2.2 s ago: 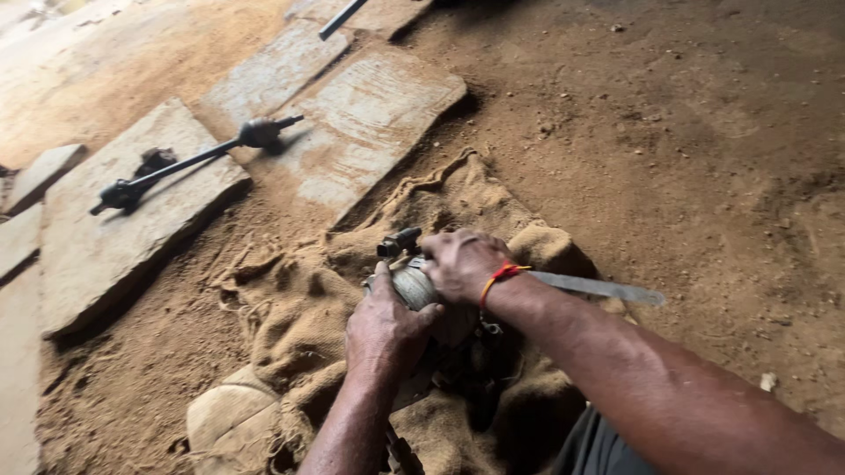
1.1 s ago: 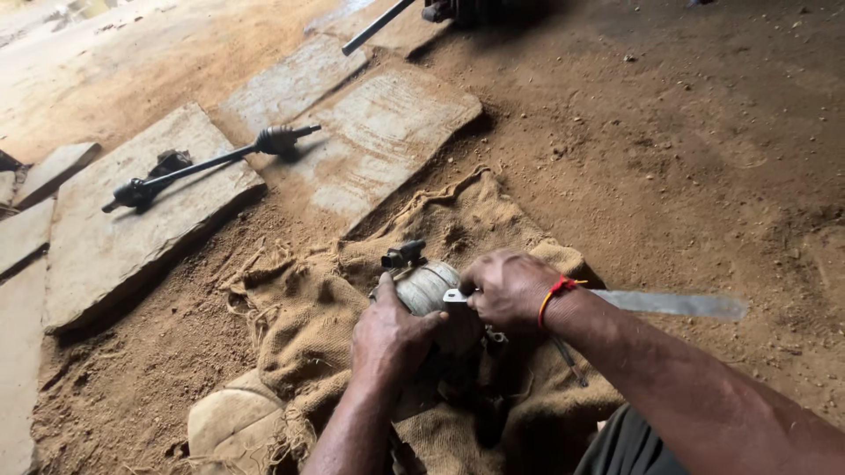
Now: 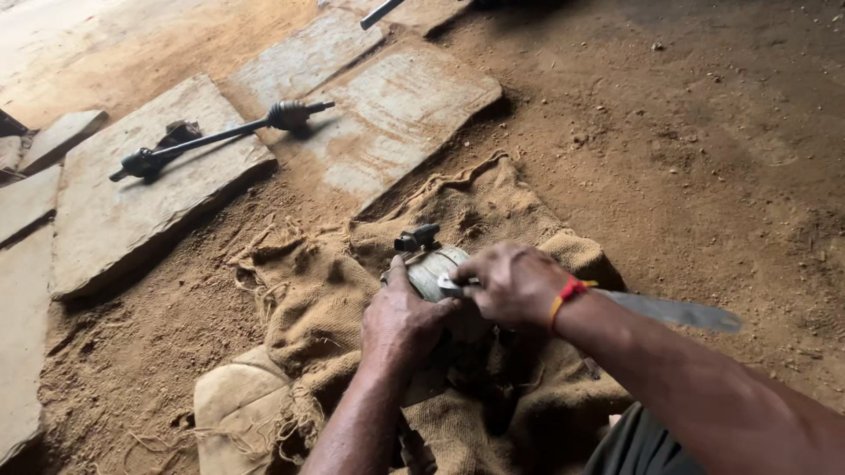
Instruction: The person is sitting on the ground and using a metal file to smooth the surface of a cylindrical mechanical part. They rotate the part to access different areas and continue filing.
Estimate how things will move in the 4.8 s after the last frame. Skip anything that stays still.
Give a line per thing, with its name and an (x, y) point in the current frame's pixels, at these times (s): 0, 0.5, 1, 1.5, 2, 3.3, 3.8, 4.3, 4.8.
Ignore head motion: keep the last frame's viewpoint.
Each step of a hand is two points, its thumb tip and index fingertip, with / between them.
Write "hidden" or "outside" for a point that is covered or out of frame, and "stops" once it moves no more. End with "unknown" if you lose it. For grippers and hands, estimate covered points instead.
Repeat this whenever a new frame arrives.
cylindrical metal part with bracket: (441, 280) (443, 278) (434, 275) (423, 281) (425, 292) (414, 286) stops
long flat metal file blade: (597, 300) (598, 303) (588, 302) (581, 308) (578, 314) (564, 302) (558, 273) (552, 246) (582, 302)
left hand: (465, 302)/(388, 258) (464, 302)/(394, 253) (455, 304)/(392, 254) (465, 344)/(414, 311) (454, 341)/(413, 308) (449, 343)/(392, 294) (441, 341)/(394, 296) stops
right hand: (467, 291)/(455, 286) (465, 291)/(464, 274) (459, 290)/(447, 276) (453, 287)/(443, 277) (452, 292)/(444, 279) (432, 296)/(429, 285) (423, 273)/(419, 266) (421, 273)/(423, 260) (455, 292)/(444, 280)

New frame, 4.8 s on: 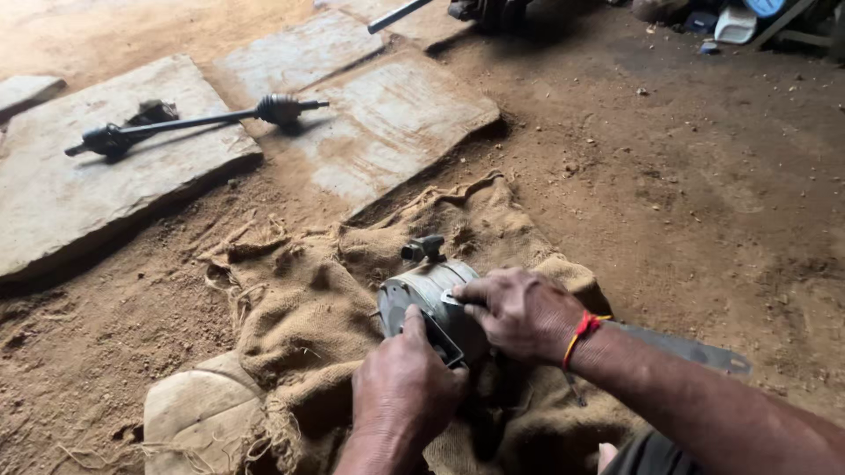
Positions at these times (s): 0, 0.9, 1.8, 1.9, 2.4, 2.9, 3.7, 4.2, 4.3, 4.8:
cylindrical metal part with bracket: (428, 303) (449, 305) (450, 302) (448, 303) (453, 303) stops
long flat metal file blade: (605, 331) hidden (622, 351) (619, 347) (603, 345) (609, 352) (620, 363) (618, 354) (595, 344) (586, 335)
left hand: (459, 362)/(404, 312) (460, 364)/(413, 317) (466, 364)/(414, 310) (468, 362)/(415, 310) (475, 371)/(419, 318) (479, 360)/(435, 321) (477, 361)/(429, 310) (480, 353)/(438, 321) (497, 361)/(446, 335) (493, 357)/(444, 323)
right hand: (472, 309)/(458, 295) (487, 318)/(473, 298) (489, 325)/(472, 305) (489, 320)/(473, 300) (479, 325)/(466, 308) (482, 323)/(469, 303) (479, 317)/(468, 303) (479, 315)/(463, 298) (476, 308)/(460, 293) (468, 298)/(456, 287)

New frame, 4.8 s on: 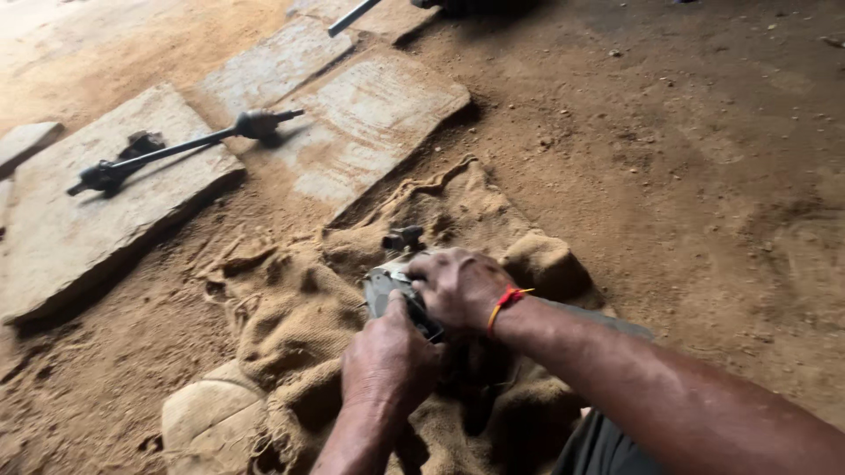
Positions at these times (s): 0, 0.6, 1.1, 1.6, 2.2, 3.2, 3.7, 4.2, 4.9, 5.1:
cylindrical metal part with bracket: (407, 290) (409, 285) (404, 287) (412, 288) (408, 289) (379, 299) (384, 300) (382, 301) (374, 304) (370, 302)
long flat metal file blade: (533, 303) (559, 301) (556, 298) (564, 316) (540, 302) (506, 302) (506, 305) (507, 309) (509, 319) (493, 303)
left hand: (444, 336)/(398, 310) (443, 340)/(395, 297) (441, 338)/(392, 303) (434, 345)/(382, 306) (425, 359)/(369, 306) (394, 360)/(348, 308) (399, 363)/(351, 307) (400, 360)/(348, 309) stops
right hand: (417, 284)/(408, 274) (418, 283)/(410, 273) (422, 284)/(410, 273) (433, 310)/(425, 305) (424, 310)/(413, 291) (406, 301)/(392, 287) (403, 306)/(390, 288) (408, 322)/(392, 296) (396, 313)/(383, 287) (388, 302)/(385, 281)

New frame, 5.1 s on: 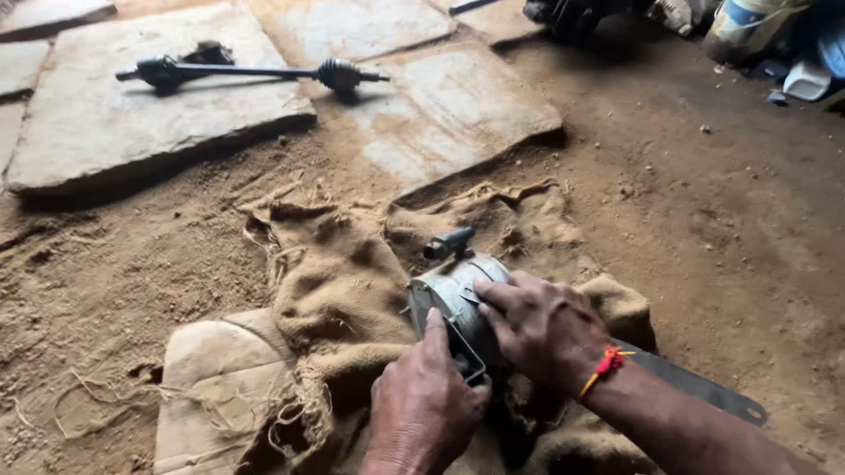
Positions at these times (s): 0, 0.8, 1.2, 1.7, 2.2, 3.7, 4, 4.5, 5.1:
cylindrical metal part with bracket: (462, 306) (460, 318) (459, 319) (465, 320) (471, 326) (478, 311) (494, 314) (522, 313) (516, 319)
long flat metal file blade: (623, 354) (622, 317) (629, 282) (611, 231) (620, 221) (705, 359) (708, 384) (804, 425) (558, 343)
left hand: (485, 382)/(425, 306) (485, 386)/(429, 307) (486, 375)/(430, 317) (489, 369)/(439, 317) (466, 350)/(439, 306) (487, 367)/(445, 310) (493, 357)/(454, 310) (524, 374)/(459, 300) (512, 379)/(451, 301)
right hand: (491, 313)/(484, 288) (479, 285)/(484, 278) (477, 282)/(476, 272) (469, 274)/(472, 267) (467, 284)/(467, 281) (540, 345)/(516, 312) (556, 363)/(536, 336) (638, 358)/(633, 332) (574, 376)/(579, 344)

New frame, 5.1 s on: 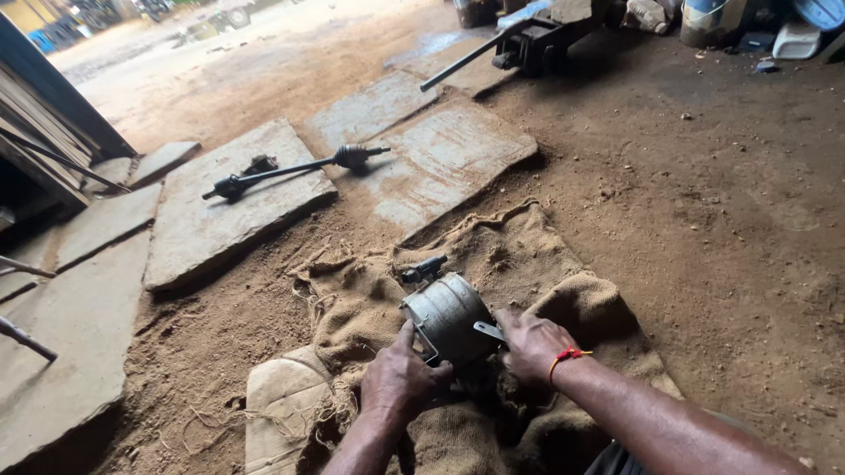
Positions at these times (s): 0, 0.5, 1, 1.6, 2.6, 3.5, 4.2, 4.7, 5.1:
long flat metal file blade: (491, 331) (485, 333) (485, 341) (489, 349) (603, 388) (603, 387) (599, 381) stops
dark piece of sandpaper: hidden hidden hidden (345, 400) (404, 314) (405, 313) (432, 302) (451, 295) (485, 336)
left hand: (450, 366)/(400, 316) (379, 255)/(369, 233) (462, 340)/(475, 304) (332, 352)/(333, 341) (404, 310)/(410, 308) (481, 312)/(464, 295) (495, 408)/(506, 362) (441, 286)/(444, 263) (492, 377)/(485, 329)
right hand: (506, 355)/(510, 329) (509, 353)/(502, 324) (503, 351)/(496, 317) (505, 358)/(501, 335) (503, 358)/(503, 325) (504, 355)/(509, 340) (507, 353)/(510, 339) (505, 366)/(505, 328) (499, 368)/(504, 331)

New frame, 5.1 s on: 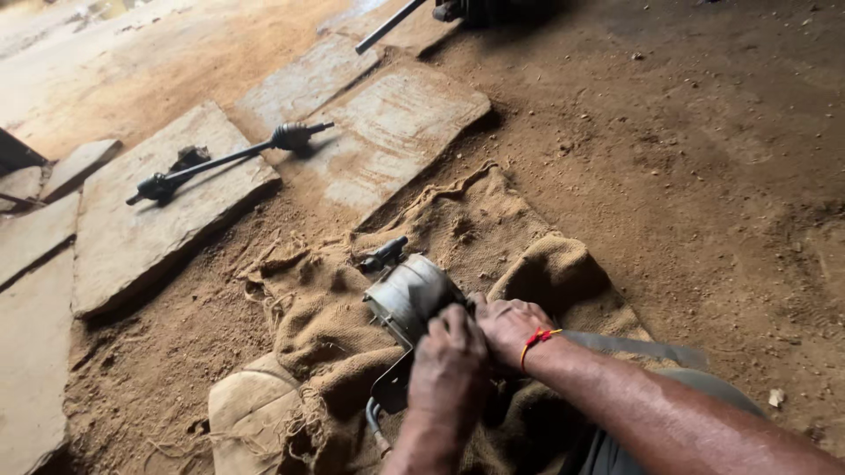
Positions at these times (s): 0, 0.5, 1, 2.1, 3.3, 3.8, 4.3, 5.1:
cylindrical metal part with bracket: (415, 301) (423, 308) (421, 306) (413, 305) (383, 312) (383, 315) stops
long flat metal file blade: (584, 342) (576, 327) (591, 338) (577, 315) hidden (510, 309) (512, 336) (505, 337)
dark piece of sandpaper: (458, 314) (415, 274) (449, 311) (437, 316) hidden hidden hidden hidden
left hand: (470, 354)/(458, 307) (405, 287)/(424, 277) (477, 349)/(460, 316) (472, 367)/(468, 339) (381, 375)/(387, 369) (379, 383)/(384, 375) (373, 379)/(380, 372) (381, 385)/(380, 366)
right hand: (478, 342)/(480, 304) (488, 328)/(485, 303) (477, 324)/(482, 310) (490, 330)/(477, 306) (406, 277)/(431, 262) (416, 302)/(418, 285) (410, 316)/(409, 305) (396, 314)/(398, 306)

